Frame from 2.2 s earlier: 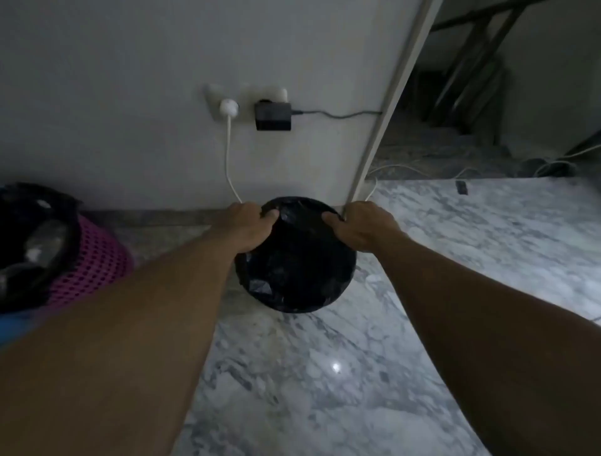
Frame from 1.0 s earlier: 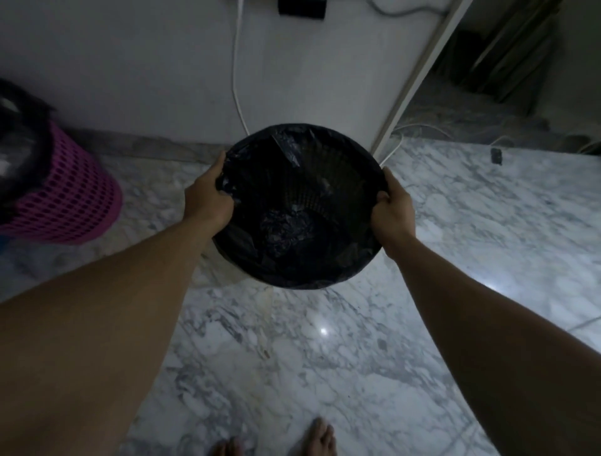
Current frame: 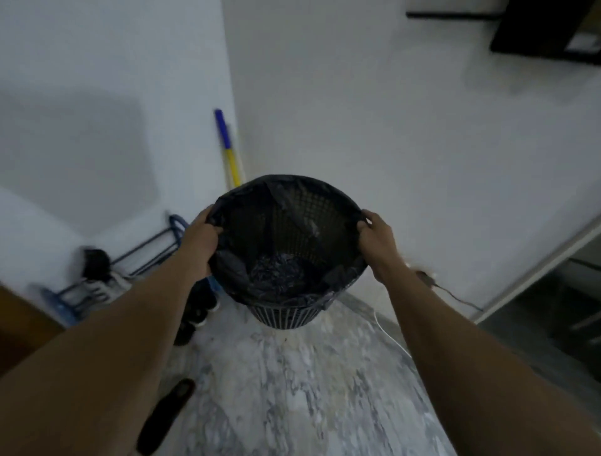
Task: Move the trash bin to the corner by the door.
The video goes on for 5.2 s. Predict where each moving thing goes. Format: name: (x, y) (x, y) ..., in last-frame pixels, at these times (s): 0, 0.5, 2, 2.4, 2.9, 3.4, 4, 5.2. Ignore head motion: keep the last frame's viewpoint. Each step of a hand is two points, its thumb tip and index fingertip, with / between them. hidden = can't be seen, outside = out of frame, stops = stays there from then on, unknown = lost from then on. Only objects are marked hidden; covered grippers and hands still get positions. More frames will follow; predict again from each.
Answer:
black mesh trash bin with liner: (286, 249) (29, 312) hidden hidden hidden hidden hidden hidden
left hand: (220, 234)/(225, 204) outside unknown
right hand: (362, 224)/(361, 213) (132, 214)/(124, 186) unknown

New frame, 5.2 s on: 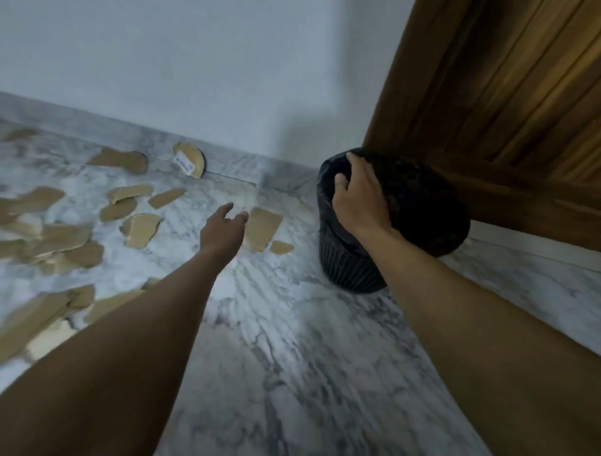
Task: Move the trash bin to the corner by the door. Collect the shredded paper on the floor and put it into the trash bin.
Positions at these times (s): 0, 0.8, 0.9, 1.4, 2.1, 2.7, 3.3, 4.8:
bunch of torn brown cardboard scraps: (61, 318) (63, 303) (48, 310) (38, 316) (32, 324) (15, 352) (23, 357) (37, 332)
left hand: (245, 211)/(234, 202) (119, 288)/(59, 275) (106, 290)/(57, 283) (82, 295)/(18, 294) (6, 313)/outside outside outside (10, 327)/outside
right hand: (343, 172)/(350, 153) (211, 223)/(227, 219) (191, 220)/(212, 215) (94, 223)/(110, 199) (56, 292)/(42, 299) (49, 295)/(64, 267) (49, 288)/(48, 290) (47, 311)/(45, 287)

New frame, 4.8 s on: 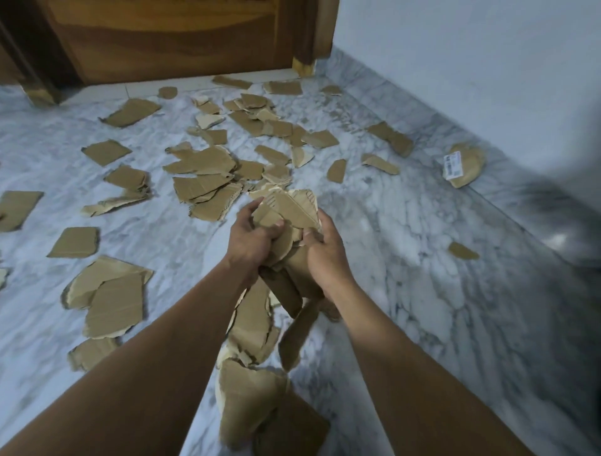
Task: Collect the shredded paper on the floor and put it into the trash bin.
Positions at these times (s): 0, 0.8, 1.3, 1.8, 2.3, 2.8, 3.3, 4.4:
bunch of torn brown cardboard scraps: (287, 237) outside outside hidden hidden hidden hidden hidden
stack of cardboard scraps with long pale piece: (252, 343) (252, 343) (252, 343) (252, 343) (252, 343) (261, 319) (212, 319) (172, 297)
left hand: (283, 221)/(267, 199) outside outside (491, 251)/(473, 234) (336, 369)/(300, 310) (286, 356)/(247, 314) (198, 344)/(160, 316) (169, 297)/(132, 278)
right hand: (308, 226)/(315, 206) outside outside outside (436, 246)/(453, 240) (286, 292)/(292, 265) (231, 327)/(255, 298) (195, 252)/(197, 246)

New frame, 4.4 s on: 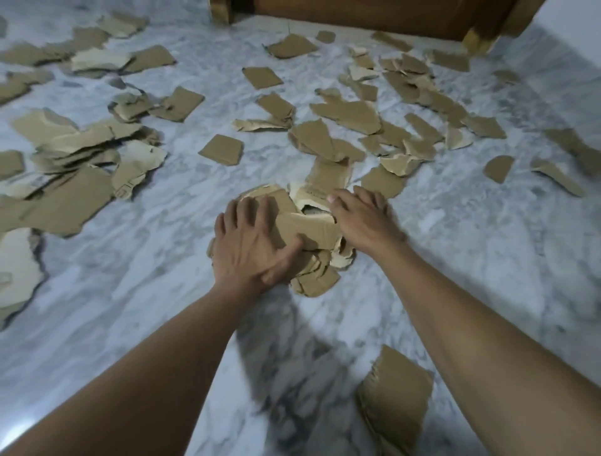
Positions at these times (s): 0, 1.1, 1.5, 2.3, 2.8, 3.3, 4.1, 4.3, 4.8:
stack of cardboard scraps with long pale piece: (296, 233) (319, 316) (343, 411) (331, 412) (319, 395) (305, 415) (323, 395) (353, 381) outside
left hand: (300, 231)/(267, 199) (312, 297)/(275, 279) outside/(322, 371) (307, 405)/(298, 336) outside/(259, 421) (262, 420)/(233, 368) (306, 384)/(274, 343) (343, 367)/(305, 314) outside
right hand: (331, 197)/(328, 193) (319, 294)/(342, 266) (354, 356)/(400, 319) (347, 389)/(378, 363) (343, 380)/(374, 349) (323, 408)/(360, 370) (347, 399)/(382, 372) (383, 380)/(421, 359) outside

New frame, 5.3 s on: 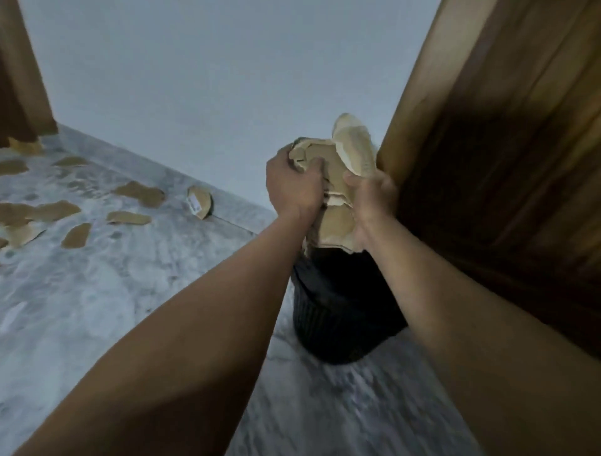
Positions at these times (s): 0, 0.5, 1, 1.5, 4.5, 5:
black mesh trash bin with liner: (346, 296) (346, 296) (350, 287) (237, 251) (213, 219) (213, 219)
stack of cardboard scraps with long pale piece: (331, 188) (380, 237) (357, 284) (357, 284) hidden hidden
left hand: (317, 158)/(307, 147) (364, 219)/(343, 215) (293, 248)/(303, 231) (166, 217)/(177, 203) unknown
right hand: (342, 173)/(358, 170) (390, 230)/(401, 224) (421, 287)/(422, 274) (303, 238)/(305, 218) unknown

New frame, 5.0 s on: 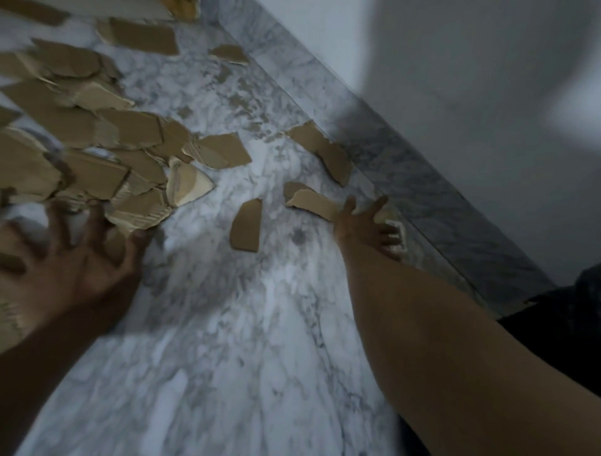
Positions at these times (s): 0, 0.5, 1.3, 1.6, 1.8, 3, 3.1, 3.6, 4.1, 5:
bunch of cardboard scraps with barcode label: hidden (76, 231) (105, 269) (93, 285) (81, 290) (8, 305) (6, 326) (0, 404) hidden outside

